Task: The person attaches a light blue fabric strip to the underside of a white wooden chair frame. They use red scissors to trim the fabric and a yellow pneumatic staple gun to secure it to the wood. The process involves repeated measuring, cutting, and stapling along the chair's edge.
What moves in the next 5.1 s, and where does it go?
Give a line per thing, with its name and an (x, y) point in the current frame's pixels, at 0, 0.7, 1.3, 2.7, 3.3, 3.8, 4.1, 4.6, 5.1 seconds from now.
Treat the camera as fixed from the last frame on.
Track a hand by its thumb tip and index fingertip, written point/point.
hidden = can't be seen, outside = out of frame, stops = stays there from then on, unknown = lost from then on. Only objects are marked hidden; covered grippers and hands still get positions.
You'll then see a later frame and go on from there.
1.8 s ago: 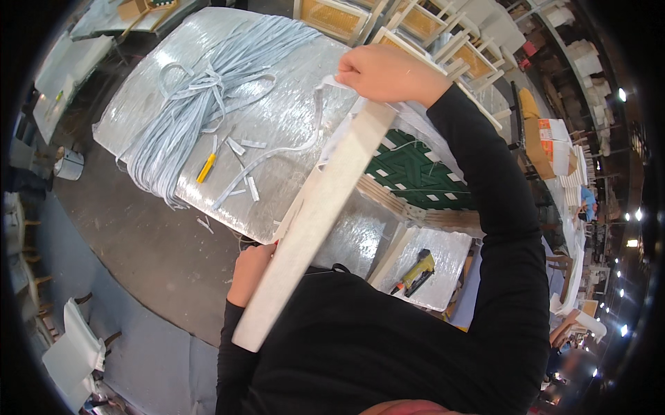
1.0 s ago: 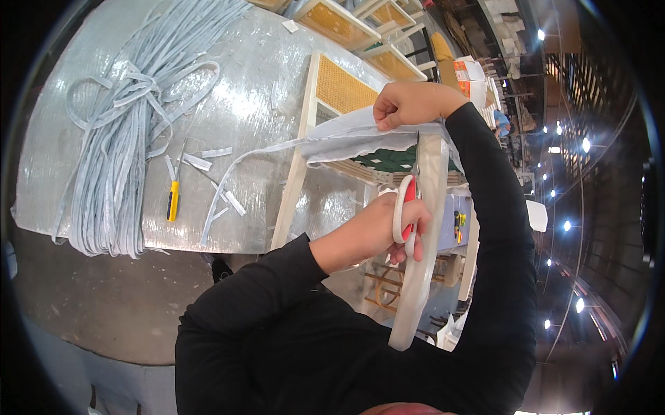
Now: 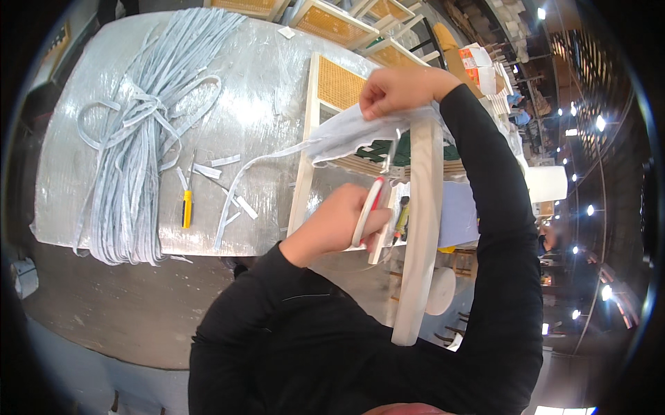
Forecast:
red-handled scissors: (378, 192) (452, 209) (468, 175) (461, 161) (463, 165) (465, 167) (465, 166) (463, 169) (470, 173)
light blue fabric strip: (317, 140) (416, 35) (467, 54) (457, 72) (456, 95) (453, 94) (461, 99) (465, 104) (457, 99)
left hand: (393, 216)/(382, 236) (419, 210)/(403, 205) (424, 185)/(407, 181) (420, 176)/(413, 161) (426, 183)/(423, 171) (424, 185)/(421, 164) (425, 188)/(420, 163) (423, 189)/(422, 169) (431, 188)/(430, 174)
right hand: (368, 120)/(372, 117) (461, 54)/(447, 36) (452, 98)/(467, 37) (465, 110)/(461, 51) (470, 125)/(457, 60) (469, 115)/(461, 58) (478, 121)/(469, 61) (479, 127)/(470, 66) (473, 121)/(459, 63)

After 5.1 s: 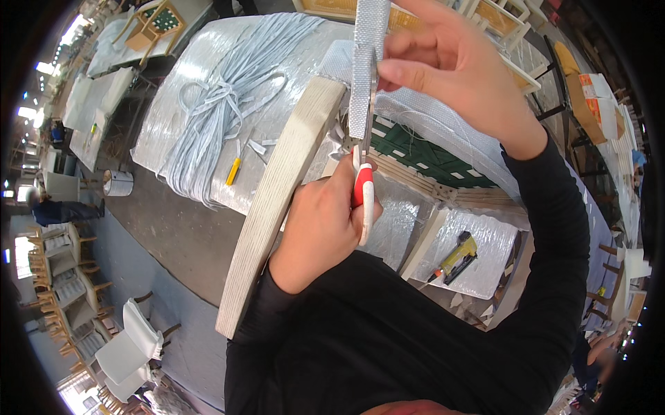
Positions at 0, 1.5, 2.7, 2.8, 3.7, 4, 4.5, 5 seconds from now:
white wooden chair: (407, 159) (407, 159) (407, 159) (407, 159) (407, 159) (424, 146) (415, 147) (413, 148)
red-handled scissors: (365, 161) (370, 201) (359, 254) (308, 250) (271, 190) stops
light blue fabric strip: (368, 50) (391, 22) (410, 9) outside (348, 76) (328, 67) (331, 78) (326, 100)
left hand: (366, 192)/(368, 171) (380, 289)/(436, 243) (348, 262)/(356, 242) (309, 250)/(306, 240) (324, 79)/(326, 65) (314, 72)/(311, 63) (303, 76)/(300, 70) (309, 108)/(301, 108)
right hand: (386, 74)/(388, 5) (393, 71)/outside (388, 47)/outside (356, 15)/outside (392, 128)/(368, 147) (381, 80)/(325, 101) (357, 70)/(325, 113) (366, 77)/(341, 116)

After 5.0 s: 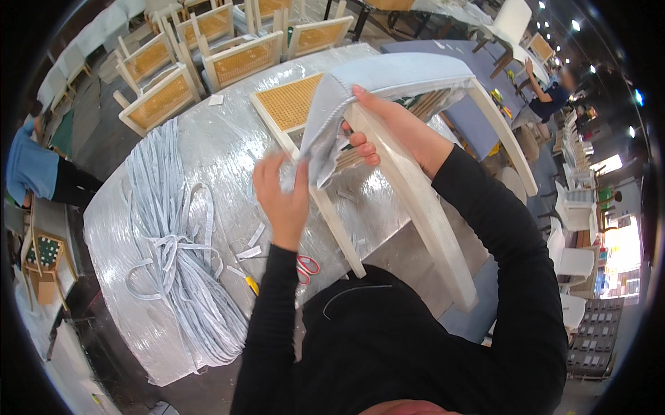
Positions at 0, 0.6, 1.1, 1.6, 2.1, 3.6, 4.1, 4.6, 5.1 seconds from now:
white wooden chair: (379, 114) (342, 113) (376, 128) (389, 127) (384, 123) (369, 134) (349, 141) stops
yellow pneumatic staple gun: (428, 153) (428, 153) (428, 153) (428, 153) (428, 153) (428, 153) (428, 153) (430, 153) (438, 168)
light blue fabric strip: (324, 130) (276, 64) (276, 64) (386, 88) (408, 95) (336, 139) (283, 161) (277, 157) (306, 128)
left hand: (298, 157)/(290, 164) (266, 278)/(267, 286) (442, 155)/(442, 130) (444, 75)/(439, 69) (431, 86)/(429, 85) (363, 142)/(350, 144) (309, 158)/(295, 169) (305, 150)/(288, 159) (318, 139)/(302, 140)
right hand: (354, 85)/(348, 129) (451, 19)/(440, 36) (431, 84)/(432, 96) (431, 79)/(430, 96) (438, 81)/(430, 102) (432, 76)/(423, 65) (405, 131)/(404, 125) (419, 163)/(425, 150) (429, 165)/(430, 170)

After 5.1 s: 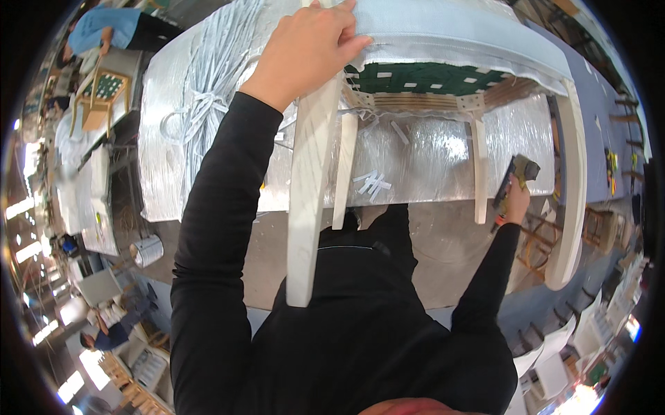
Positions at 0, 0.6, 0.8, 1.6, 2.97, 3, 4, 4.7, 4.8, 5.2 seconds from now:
yellow pneumatic staple gun: (516, 185) (390, 94) (387, 91) (389, 88) (527, 101) (527, 101) (535, 105) (530, 102) stops
light blue fabric strip: (390, 39) (376, 33) (377, 32) (378, 35) hidden hidden hidden hidden hidden hidden
left hand: (361, 39)/(344, 34) (369, 36)/(353, 22) (367, 37)/(354, 19) (367, 38)/(339, 34) (540, 66)/(562, 70) (540, 66)/(562, 70) (543, 56)/(533, 28) (535, 56)/(520, 22) (531, 53)/(518, 18) (518, 48)/(497, 14)
right hand: (511, 175)/(509, 181) (360, 111)/(387, 86) (362, 103)/(383, 85) (364, 102)/(386, 83) (504, 109)/(525, 102) (504, 109)/(525, 102) (512, 117)/(531, 99) (508, 113)/(524, 101) (508, 111)/(524, 100) (499, 105)/(514, 99)

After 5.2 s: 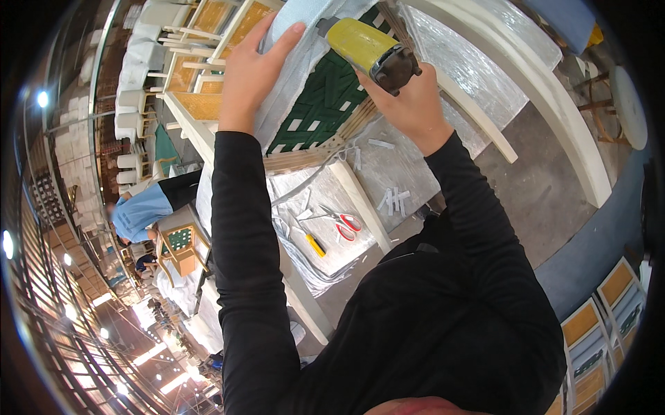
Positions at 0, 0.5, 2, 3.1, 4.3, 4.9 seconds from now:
yellow pneumatic staple gun: (368, 52) (359, 63) (329, 108) (308, 140) (421, 140) (423, 145)
left hand: (301, 30)/(278, 19) (289, 46)/(267, 31) (268, 81)/(247, 63) (262, 91)/(243, 74) (269, 171)/(258, 138) (275, 167)/(256, 147)
right hand: (359, 82)/(365, 58) (353, 93)/(357, 64) (329, 136)/(328, 105) (306, 167)/(305, 138) (418, 161)/(417, 127) (424, 162)/(418, 129)

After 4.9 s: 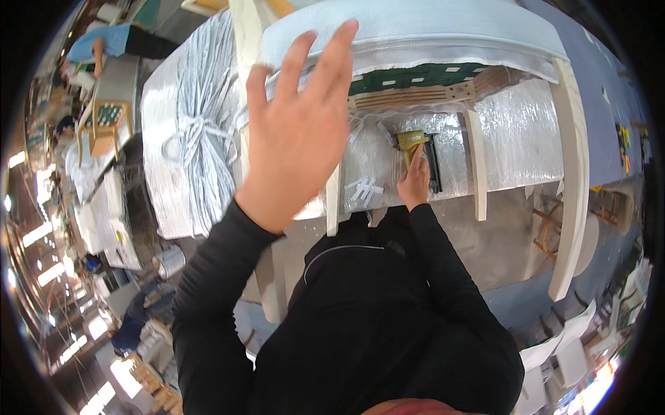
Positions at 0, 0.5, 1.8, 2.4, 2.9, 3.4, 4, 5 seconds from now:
yellow-handled staple remover: hidden (253, 160) (374, 108) (368, 113) (366, 116) (356, 93) (357, 83) (379, 164)
left hand: (334, 99)/(336, 63) (259, 163)/(253, 164) (375, 132)/(367, 114) (363, 144)/(352, 122) (360, 148)/(351, 127) (352, 118)/(343, 101) (359, 94)/(350, 83) (389, 174)/(387, 167)
right hand: (408, 172)/(424, 144) (419, 200)/(422, 178) (375, 37)/(345, 0) (375, 35)/(346, 0) (378, 36)/outside (374, 37)/(347, 5) (382, 43)/(355, 7) (389, 43)/(351, 11)

